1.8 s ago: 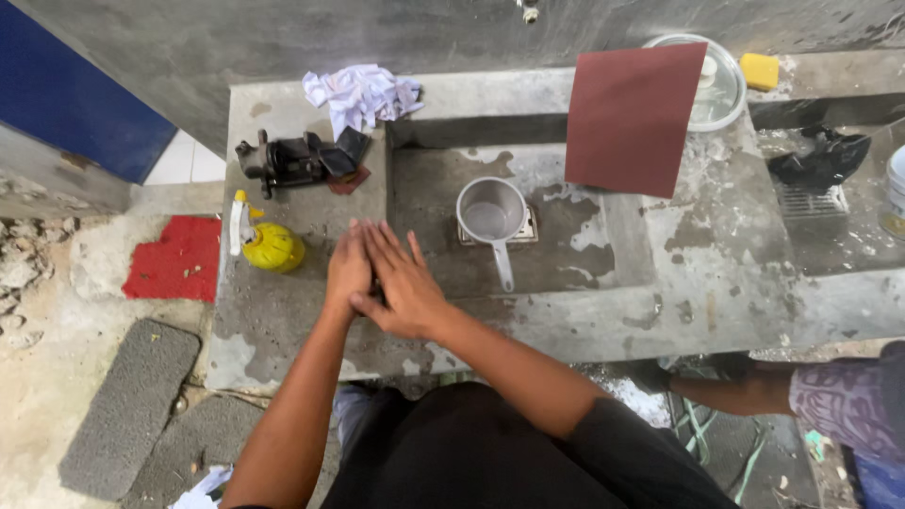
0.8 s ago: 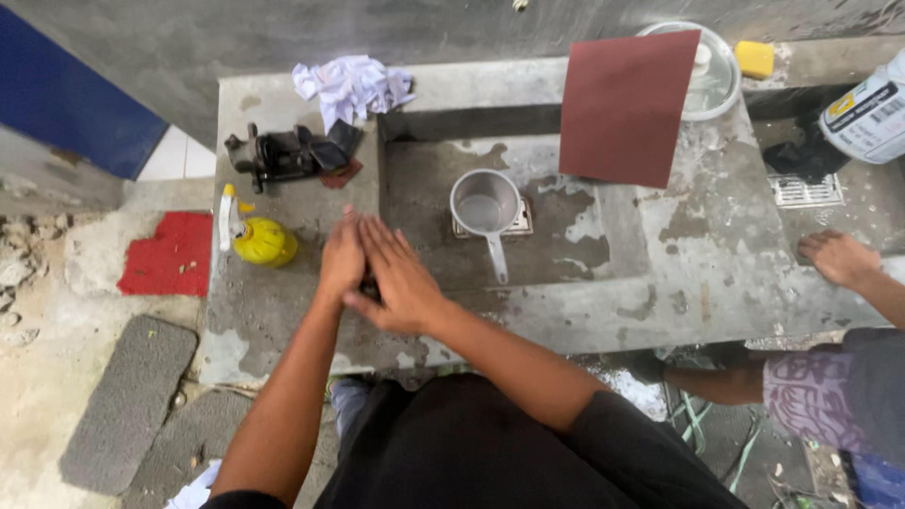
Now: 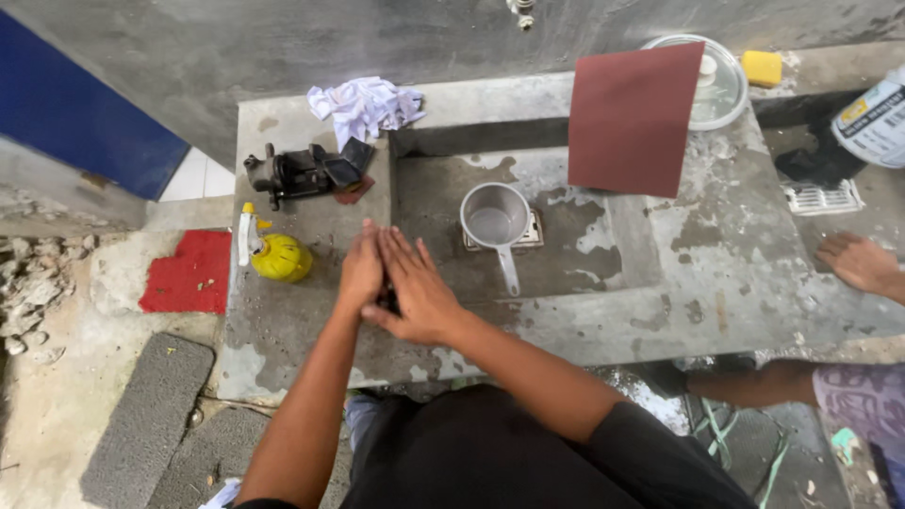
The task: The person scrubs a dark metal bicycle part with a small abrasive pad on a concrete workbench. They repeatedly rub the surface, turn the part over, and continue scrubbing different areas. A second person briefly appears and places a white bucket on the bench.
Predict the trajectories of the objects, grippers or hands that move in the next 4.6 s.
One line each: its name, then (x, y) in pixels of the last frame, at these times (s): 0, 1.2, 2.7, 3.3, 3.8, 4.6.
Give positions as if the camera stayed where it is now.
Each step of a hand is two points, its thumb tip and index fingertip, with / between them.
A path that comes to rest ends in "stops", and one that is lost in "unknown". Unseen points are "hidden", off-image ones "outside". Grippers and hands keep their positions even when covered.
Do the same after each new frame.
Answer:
left hand: (366, 220)/(375, 224) (349, 228)/(369, 248) (350, 226)/(365, 229) (356, 224)/(369, 235) stops
right hand: (362, 317)/(383, 236) (363, 330)/(380, 246) (346, 312)/(363, 234) (356, 311)/(374, 235) (356, 320)/(377, 242) (359, 331)/(378, 247)

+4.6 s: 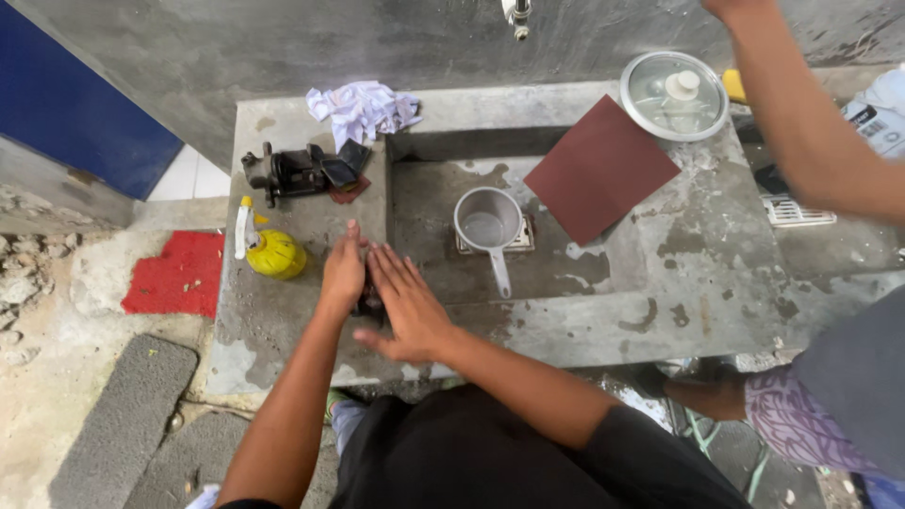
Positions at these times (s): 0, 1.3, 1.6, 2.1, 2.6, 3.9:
dark metal bracket part: (369, 300) (369, 298) (371, 300) (381, 296) (368, 296) (389, 298)
left hand: (353, 226)/(365, 243) (348, 221)/(365, 241) (350, 222)/(367, 241) (360, 223)/(367, 235) (346, 228)/(362, 246) (395, 233)/(385, 241)
right hand: (352, 329)/(373, 247) (354, 334)/(374, 248) (354, 332)/(375, 249) (355, 315)/(379, 239) (352, 327)/(377, 244) (386, 250)/(374, 215)

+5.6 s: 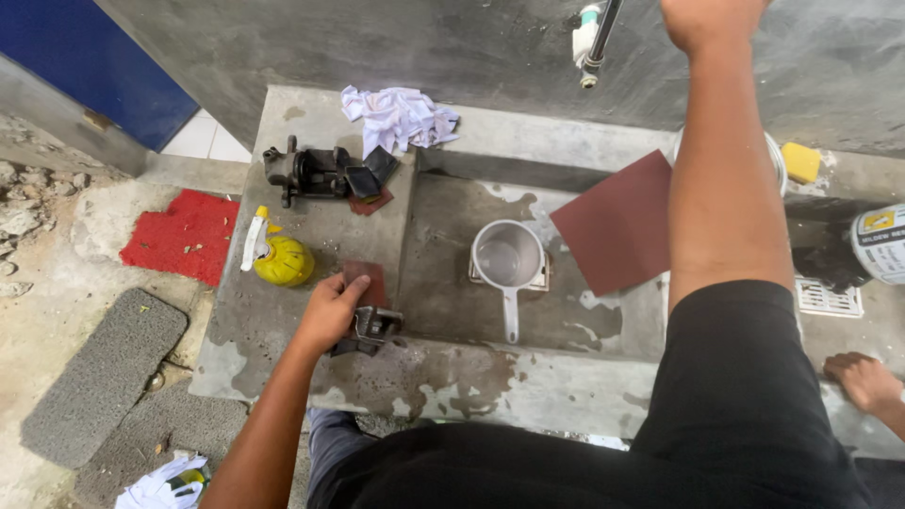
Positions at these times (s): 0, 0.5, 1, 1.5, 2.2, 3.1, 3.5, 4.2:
dark metal bracket part: (372, 328) (373, 325) (372, 325) (380, 321) (366, 310) (384, 310) (377, 319) (374, 316)
left hand: (365, 277)/(372, 284) (363, 280)/(369, 288) (364, 276)/(366, 288) (384, 280)/(392, 283) (359, 250)/(370, 259) (374, 244)/(380, 252) (371, 245)/(379, 253) (363, 242)/(383, 265)

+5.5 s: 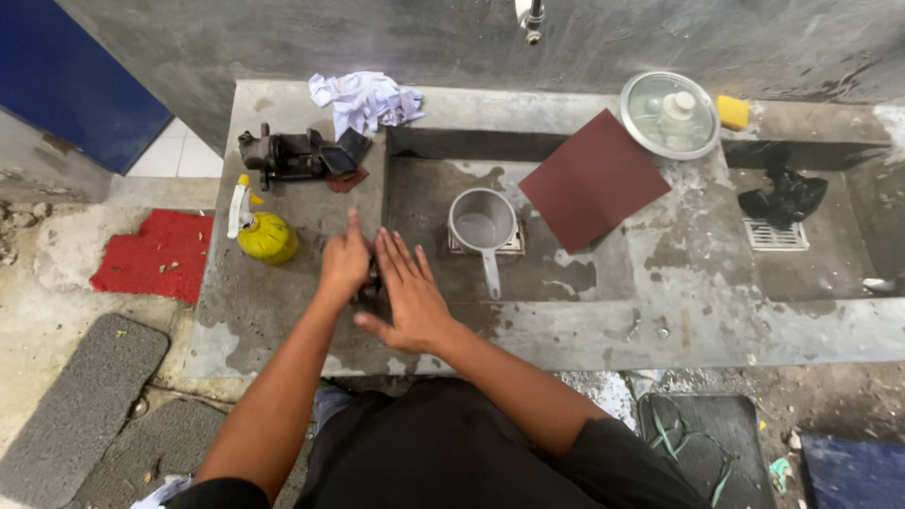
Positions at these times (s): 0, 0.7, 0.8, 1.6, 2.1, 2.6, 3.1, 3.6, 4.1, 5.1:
right hand: (353, 313)/(381, 232) (343, 309)/(380, 232) (346, 311)/(383, 233) (341, 323)/(371, 241) (353, 300)/(376, 229) (341, 310)/(372, 231) (339, 316)/(371, 237) (335, 316)/(364, 233) (340, 314)/(373, 234) (355, 303)/(369, 244)

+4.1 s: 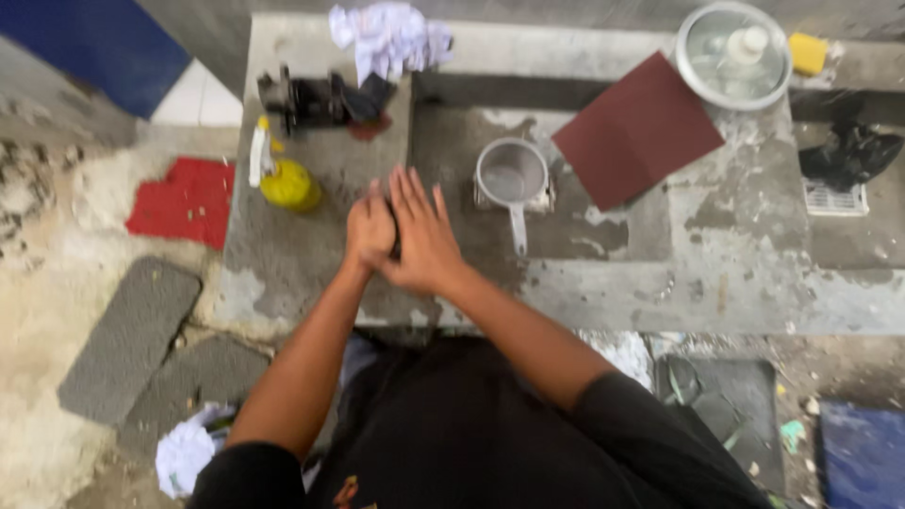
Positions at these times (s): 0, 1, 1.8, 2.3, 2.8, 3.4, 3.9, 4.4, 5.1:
dark metal bracket part: (393, 236) (392, 241) (373, 256) (388, 243) (390, 255) (391, 248) stops
left hand: (372, 181)/(387, 203) (367, 178)/(383, 200) (343, 180)/(368, 215) (356, 185)/(383, 222) (365, 183)/(384, 217) (369, 180)/(386, 218) (366, 184)/(387, 222) (356, 186)/(380, 219) (360, 187)/(386, 221)
right hand: (365, 269)/(397, 187) (379, 259)/(394, 198) (387, 257)/(378, 230) (392, 258)/(383, 232) (399, 244)/(389, 219) (398, 241)/(390, 217) (400, 246)/(392, 221) (395, 256)/(388, 231) (394, 257)/(386, 231)

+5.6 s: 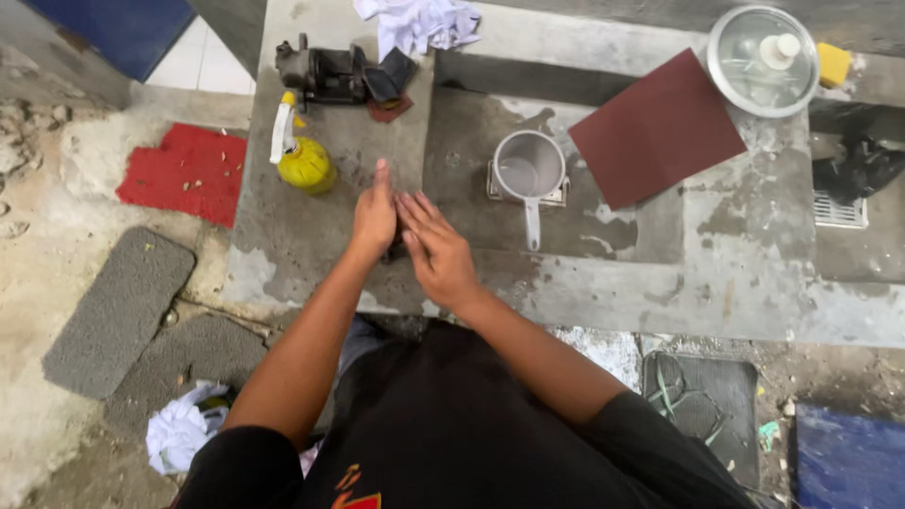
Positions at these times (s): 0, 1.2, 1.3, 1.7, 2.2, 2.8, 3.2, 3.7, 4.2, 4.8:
dark metal bracket part: (396, 242) (393, 232) (400, 236) (402, 238) (402, 241) (405, 226) (394, 245) stops
left hand: (378, 164)/(393, 207) (369, 171)/(388, 211) (371, 173)/(387, 211) (377, 180)/(394, 217) (375, 181)/(391, 214) (356, 181)/(385, 212) (362, 188)/(383, 218) (351, 186)/(381, 218) stops
right hand: (409, 242)/(403, 215) (411, 232)/(407, 209) (417, 228)/(411, 208) (419, 233)/(415, 211) (414, 233)/(409, 209) (392, 249)/(386, 221) (400, 236)/(395, 208) stops

